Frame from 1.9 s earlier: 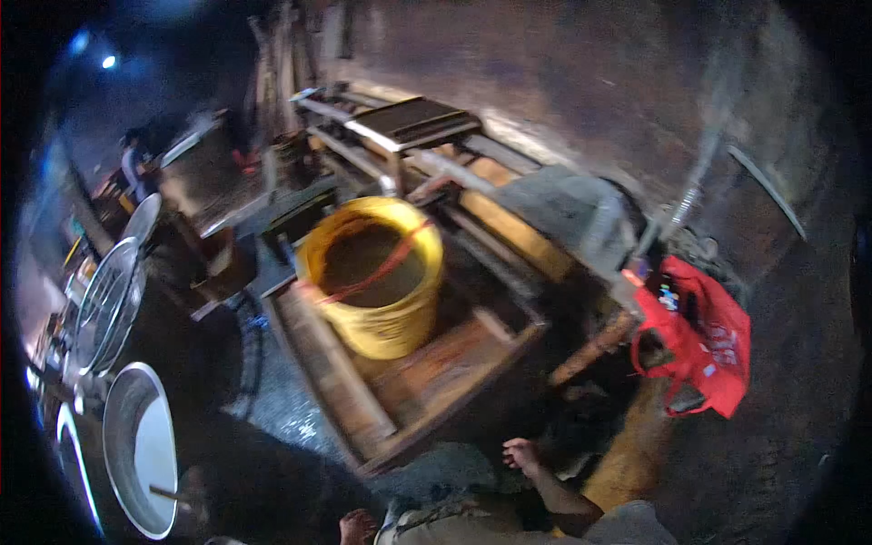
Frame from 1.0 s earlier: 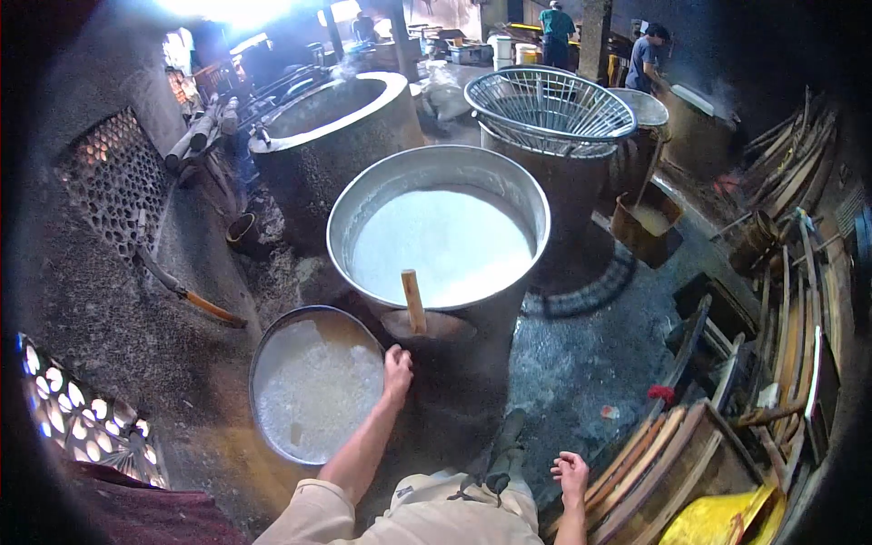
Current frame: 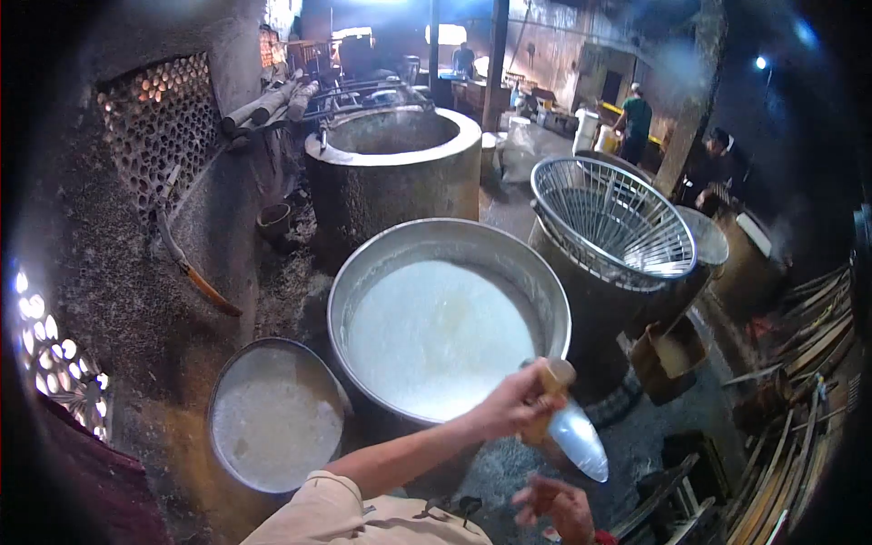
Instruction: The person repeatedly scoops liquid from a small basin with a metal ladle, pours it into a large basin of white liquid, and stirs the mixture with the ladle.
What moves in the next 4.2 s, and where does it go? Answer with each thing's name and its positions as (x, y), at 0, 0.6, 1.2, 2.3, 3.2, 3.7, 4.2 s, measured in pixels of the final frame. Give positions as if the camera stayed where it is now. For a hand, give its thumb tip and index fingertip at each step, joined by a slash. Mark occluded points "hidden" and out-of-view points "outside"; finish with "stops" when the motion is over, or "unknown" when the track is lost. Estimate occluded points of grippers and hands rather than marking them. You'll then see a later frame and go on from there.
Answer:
metal ladle with wooden handle: (570, 428) (348, 272) (288, 244) (150, 337) (233, 405) (203, 403) (203, 402)
left hand: (561, 403)/(563, 382) (143, 312)/(130, 244) (192, 467)/(125, 405) unknown
right hand: (543, 496)/(524, 492) (423, 378)/(429, 372) (422, 306)/(421, 284) (283, 394)/(285, 391) (322, 450)/(324, 448) (288, 449)/(292, 452) (284, 452)/(286, 453)

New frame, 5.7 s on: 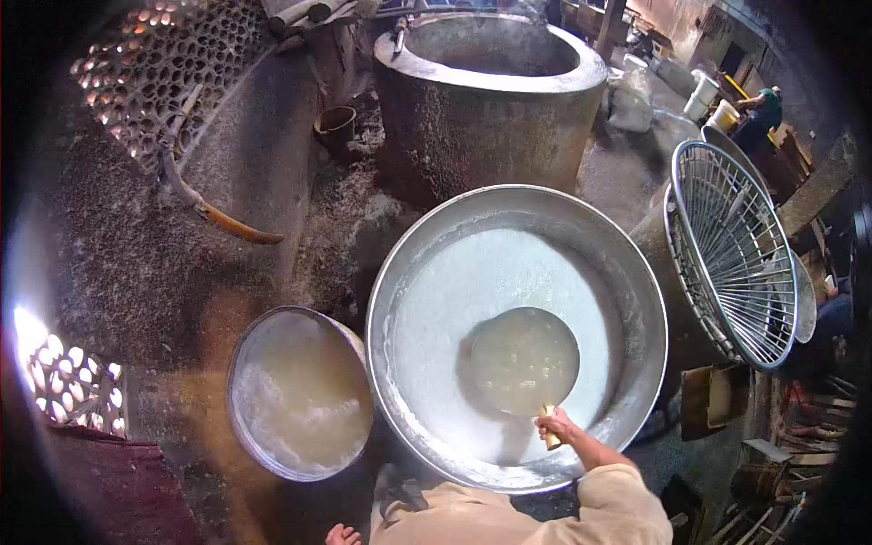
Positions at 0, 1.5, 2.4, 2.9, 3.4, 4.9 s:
metal ladle with wooden handle: (525, 365) (299, 398) (390, 371) (518, 364) (480, 367) (286, 397)
left hand: (336, 526)/(341, 523) outside (333, 534)/(338, 529) (325, 534)/(331, 530) (311, 508)/(316, 509) (282, 532)/(282, 532)
right hand: (536, 422)/(540, 419) (327, 426)/(329, 430) (448, 433)/(457, 435) (519, 422)/(521, 421) (458, 413)/(462, 417) (313, 440)/(314, 443)

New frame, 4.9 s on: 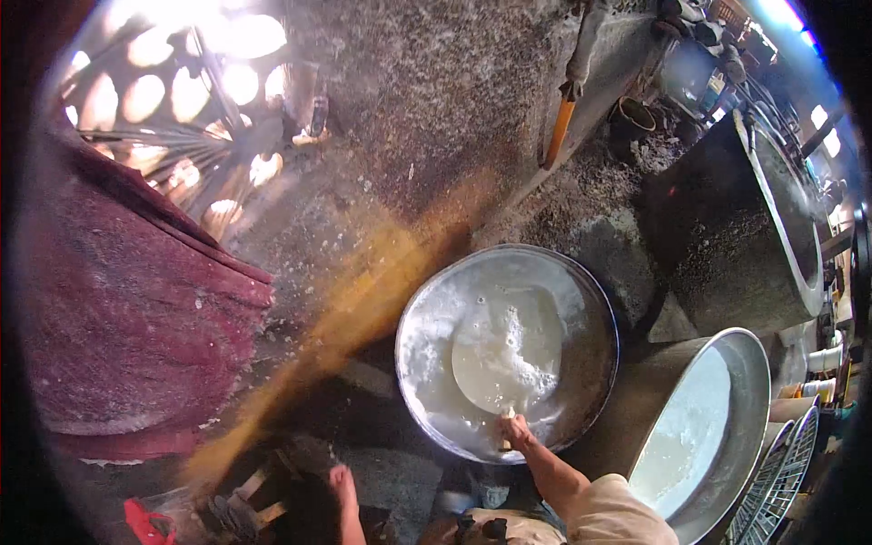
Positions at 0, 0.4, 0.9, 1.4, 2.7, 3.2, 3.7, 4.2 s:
metal ladle with wooden handle: (507, 352) (571, 384) (700, 465) (673, 471) (551, 345) (515, 376) (687, 445) (687, 468)
left hand: (345, 468)/(343, 467) (372, 514)/(374, 514) (425, 524)/(422, 519) outside outside (382, 538)/(382, 535) (436, 528)/(431, 522) (450, 544)/(439, 534)
right hand: (503, 418)/(500, 421) (570, 457)/(569, 461) (679, 515)/(679, 518) (641, 509)/(642, 507) (554, 396)/(559, 395) (531, 434)/(526, 441) (673, 511)/(675, 511) (656, 509)/(657, 508)

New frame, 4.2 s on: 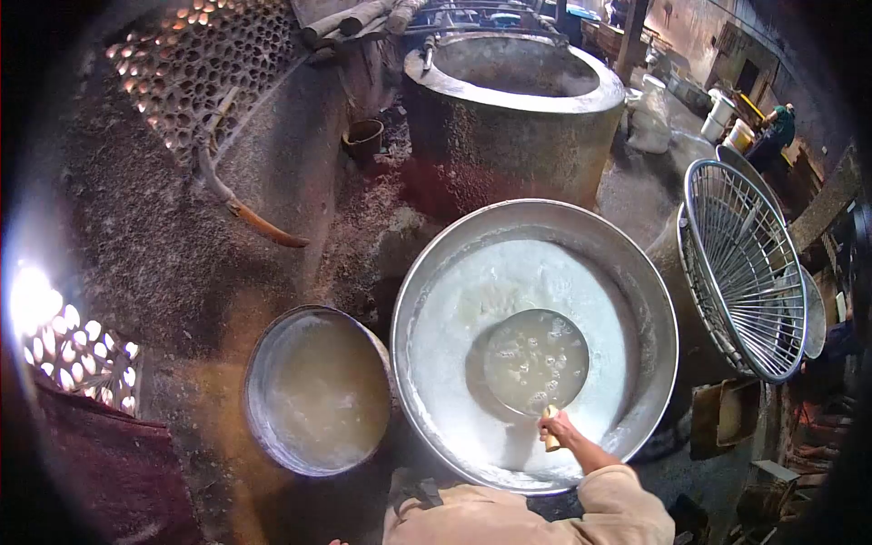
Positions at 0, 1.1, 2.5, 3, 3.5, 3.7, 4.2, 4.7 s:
metal ladle with wooden handle: (537, 365) (302, 323) (461, 364) (537, 373) (483, 366) (400, 338) (330, 359) (296, 405)
left hand: (332, 538)/(336, 537) outside (339, 534)/(344, 532) (328, 529)/(330, 526) (320, 520)/(321, 519) (321, 530)/(322, 529) outside outside
right hand: (538, 423)/(542, 421) (340, 348)/(346, 347) (505, 425)/(509, 425) (525, 429)/(527, 426) (464, 414)/(465, 418) (401, 419)/(396, 419) (363, 367)/(368, 381) (332, 441)/(332, 444)

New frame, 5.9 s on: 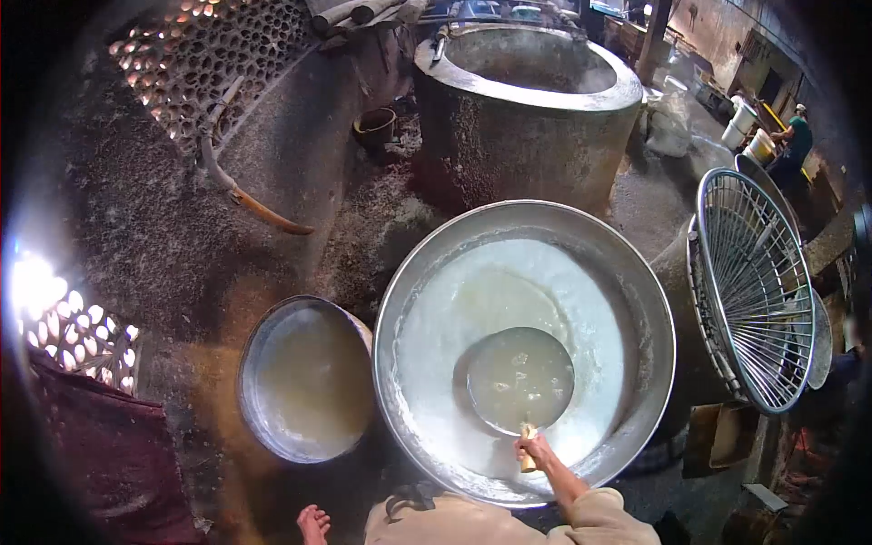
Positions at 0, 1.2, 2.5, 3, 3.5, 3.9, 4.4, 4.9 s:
metal ladle with wooden handle: (522, 383) (450, 291) (600, 415) (591, 356) (508, 403) (445, 416) (429, 349) (509, 408)
left hand: (311, 507)/(313, 506) (346, 437)/(351, 431) (399, 426)/(377, 408) stops
right hand: (517, 443)/(519, 441) (502, 321)/(507, 306) (642, 428)/(644, 415) (628, 374)/(632, 363) (544, 428)/(548, 418) (488, 454)/(494, 439) (467, 369)/(469, 351) (537, 427)/(540, 414)

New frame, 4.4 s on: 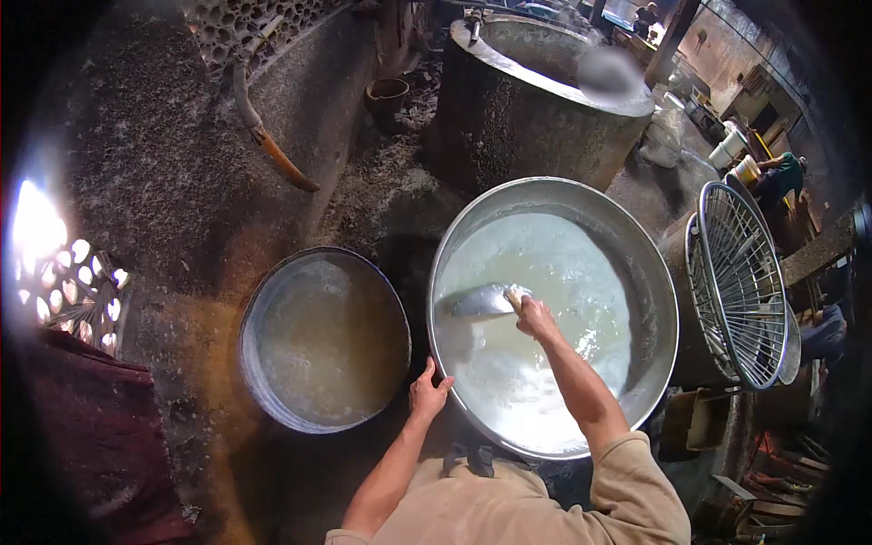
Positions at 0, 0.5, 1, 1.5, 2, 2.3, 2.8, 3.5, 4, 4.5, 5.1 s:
metal ladle with wooden handle: (485, 301) (549, 364) (635, 375) (608, 332) (535, 362) (499, 367) (486, 297) (579, 387) (647, 319) (577, 353) (510, 369)
left hand: (452, 378)/(429, 354) (452, 377)/(430, 359) (455, 386)/(437, 372) (451, 386)/(433, 373) (455, 387)/(431, 366) (455, 388)/(437, 364) (454, 389)/(438, 365) (461, 389)/(450, 366) (457, 385)/(435, 369) (454, 386)/(432, 366) (456, 388)/(428, 358)
right hand: (524, 320)/(524, 304) (575, 381)/(576, 370) (672, 391)/(669, 376) (634, 355)/(636, 346) (562, 390)/(564, 380) (540, 404)/(544, 385) (531, 321)/(530, 305) (607, 404)/(608, 393) (673, 352)/(673, 338) (604, 378)/(605, 367) (555, 406)/(559, 382)

